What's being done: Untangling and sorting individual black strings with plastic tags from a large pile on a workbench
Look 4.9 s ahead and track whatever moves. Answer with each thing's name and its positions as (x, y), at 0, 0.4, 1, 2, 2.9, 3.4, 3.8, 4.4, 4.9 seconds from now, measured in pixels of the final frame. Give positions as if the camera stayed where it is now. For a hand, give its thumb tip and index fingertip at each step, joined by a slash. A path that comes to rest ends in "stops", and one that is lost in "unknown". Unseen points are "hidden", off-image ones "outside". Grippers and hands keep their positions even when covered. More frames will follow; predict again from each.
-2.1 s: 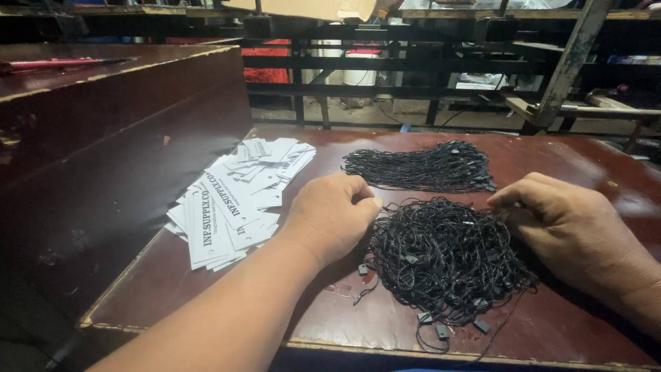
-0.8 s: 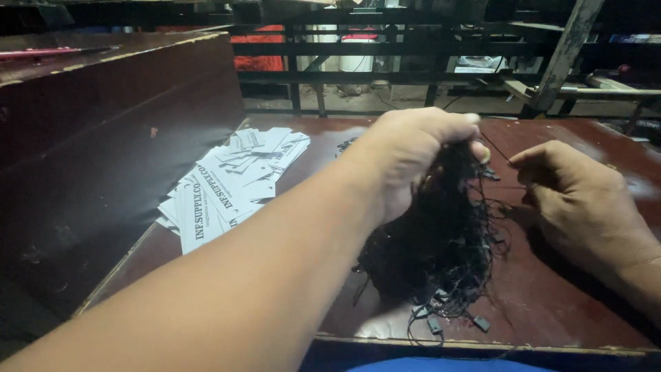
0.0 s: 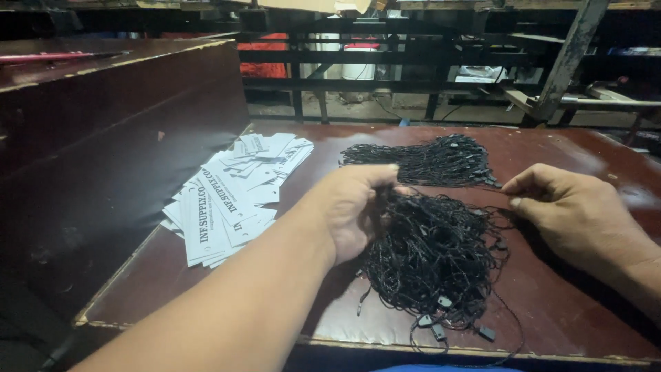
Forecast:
black string with plastic tag: (449, 186) (447, 188) (458, 185) (467, 184) (497, 193) (513, 193) (503, 147) (433, 187) (425, 190)
left hand: (396, 168)/(396, 176) (380, 155)/(377, 167) (386, 183)/(391, 168) (375, 192)/(385, 196) (428, 174)/(417, 148) (519, 191)/(493, 156) (508, 152)/(515, 163) (361, 171)/(362, 196) (319, 189)/(337, 167)
right hand: (513, 203)/(506, 200) (520, 194)/(513, 192) (530, 186)/(524, 186) (552, 173)/(552, 171) (523, 190)/(522, 179) (538, 167)/(538, 169) (555, 161)/(558, 162) (505, 191)/(504, 196) (507, 194)/(502, 194)

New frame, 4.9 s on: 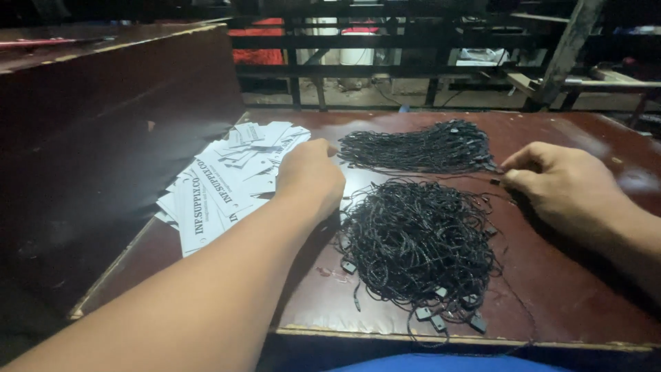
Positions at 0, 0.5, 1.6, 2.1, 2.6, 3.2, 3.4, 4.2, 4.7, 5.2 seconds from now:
black string with plastic tag: hidden hidden hidden hidden hidden hidden (465, 208) (491, 168) (474, 136) (427, 173)
left hand: (315, 174)/(333, 152) (363, 178)/(358, 171) (366, 187)/(357, 171) (370, 183)/(356, 179) (371, 182)/(355, 177) (400, 162)/(385, 164) (427, 213)/(391, 200) (496, 179)/(491, 184) (419, 117)/(420, 130) (355, 161)/(350, 165)
right hand: (508, 176)/(503, 176) (502, 184)/(491, 182) (518, 184)/(500, 180) (505, 186)/(491, 174) (509, 186)/(498, 164) (471, 226)/(478, 229) (474, 217)/(491, 222) (485, 162)/(493, 152) (547, 155)/(543, 163) (502, 179)/(506, 188)

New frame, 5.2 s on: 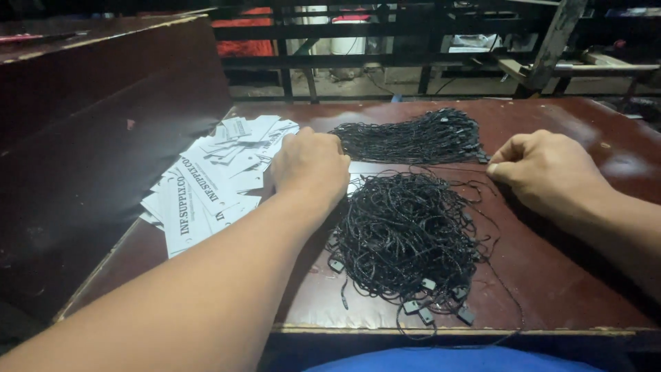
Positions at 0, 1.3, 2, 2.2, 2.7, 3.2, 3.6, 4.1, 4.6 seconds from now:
tangled pile of black strings: (406, 236) (402, 241) (413, 250) stops
black string with plastic tag: hidden (459, 178) (493, 173) (500, 176) (494, 170) (455, 140) (420, 161) (418, 171) (413, 166)
left hand: (341, 155)/(338, 158) (417, 190)/(407, 184) (497, 184)/(488, 183) (499, 169)/(479, 182) (467, 150)/(439, 114) (419, 117)/(429, 133) (341, 147)/(346, 162) (314, 168)/(328, 159) (365, 167)/(348, 191)
right hand: (491, 168)/(495, 177) (498, 163)/(494, 166) (500, 166)/(498, 163) (521, 143)/(523, 148) (534, 131)/(534, 136) (508, 157)/(507, 169) (500, 157)/(497, 168) (505, 162)/(499, 160) (490, 173)/(484, 164)

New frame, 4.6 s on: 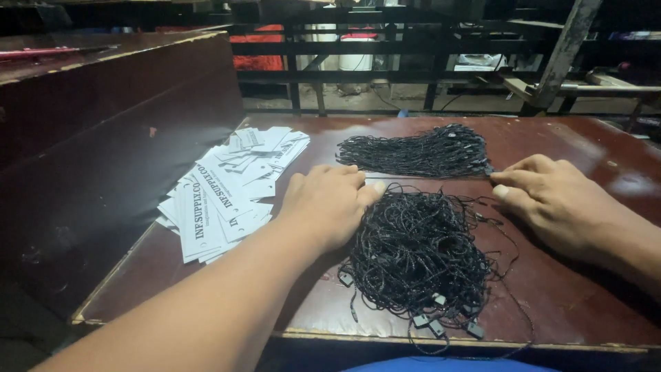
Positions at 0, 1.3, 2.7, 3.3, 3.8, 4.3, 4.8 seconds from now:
black string with plastic tag: hidden (454, 219) (456, 212) (481, 188) (507, 195) (518, 171) (443, 163)
left hand: (378, 178)/(359, 202) (427, 225)/(392, 218) (409, 207)/(394, 203) (413, 165)/(398, 152) (498, 192)/(497, 201) (519, 176)/(517, 188) (371, 144)/(373, 162)
right hand: (499, 188)/(492, 179) (464, 234)/(472, 232) (471, 220)/(471, 224) (517, 166)/(506, 171) (528, 171)/(544, 164) (534, 147)/(539, 142) (522, 181)/(517, 181)

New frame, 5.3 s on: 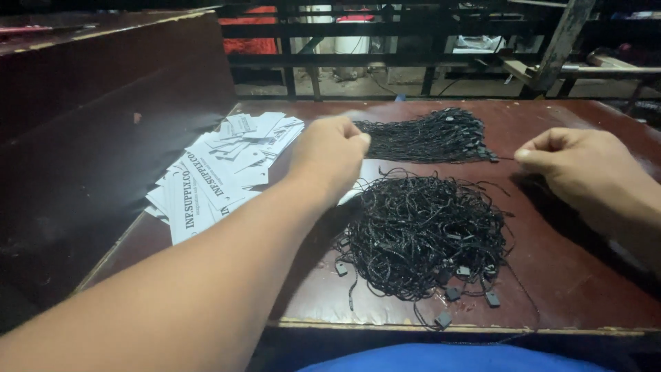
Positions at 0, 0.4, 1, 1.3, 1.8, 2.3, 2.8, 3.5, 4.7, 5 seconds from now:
tangled pile of black strings: (423, 237) (423, 237) (423, 237) (423, 237) (423, 237) (423, 237) (423, 237) (428, 234) (404, 236) (400, 225)
black string with plastic tag: (439, 151) (420, 168) (424, 164) (420, 158) hidden hidden hidden hidden hidden hidden
black string with plastic tag: hidden hidden hidden hidden hidden (469, 202) (478, 187) (494, 161) (478, 170) (486, 156)
left hand: (362, 138)/(365, 157) (333, 150)/(339, 160) (361, 166)/(351, 169) (358, 162)/(349, 164) (358, 142)/(339, 137) (354, 132)/(335, 182) (353, 137)/(351, 157) (504, 141)/(501, 160) (438, 197)/(417, 192) (391, 155)/(362, 175)
right hand: (517, 157)/(519, 168) (518, 159)/(515, 167) (505, 180)/(498, 172) (499, 179)/(490, 171) (487, 214)/(485, 217) (481, 216)/(504, 225) (507, 182)/(501, 190) (513, 149)/(512, 163) (531, 148)/(547, 140) (571, 139)/(578, 137)

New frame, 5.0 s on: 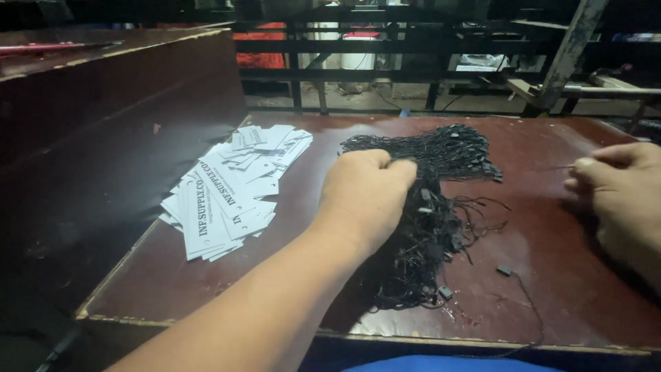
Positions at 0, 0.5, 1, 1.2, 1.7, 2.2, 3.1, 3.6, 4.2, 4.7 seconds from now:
tangled pile of black strings: (409, 238) (404, 250) stops
black string with plastic tag: (491, 173) (478, 189) (511, 135) (466, 141) (430, 179) (427, 183) (432, 182) (432, 179) hidden hidden
left hand: (401, 170)/(373, 189) (461, 177)/(425, 138) (511, 144)/(503, 157) (406, 117)/(421, 132) (364, 167)/(353, 176) (342, 172)/(356, 165) (369, 181)/(357, 175) (368, 174)/(360, 172) (382, 164)/(354, 145) (367, 150)/(347, 147)
right hand: (574, 157)/(580, 156) (520, 166)/(525, 168) (529, 124)/(543, 125) (531, 160)/(536, 162) (497, 186)/(496, 188) (520, 186)/(517, 184) (507, 194)/(503, 184) (498, 193)/(501, 186) (498, 183)/(498, 172) (475, 210)/(471, 212)

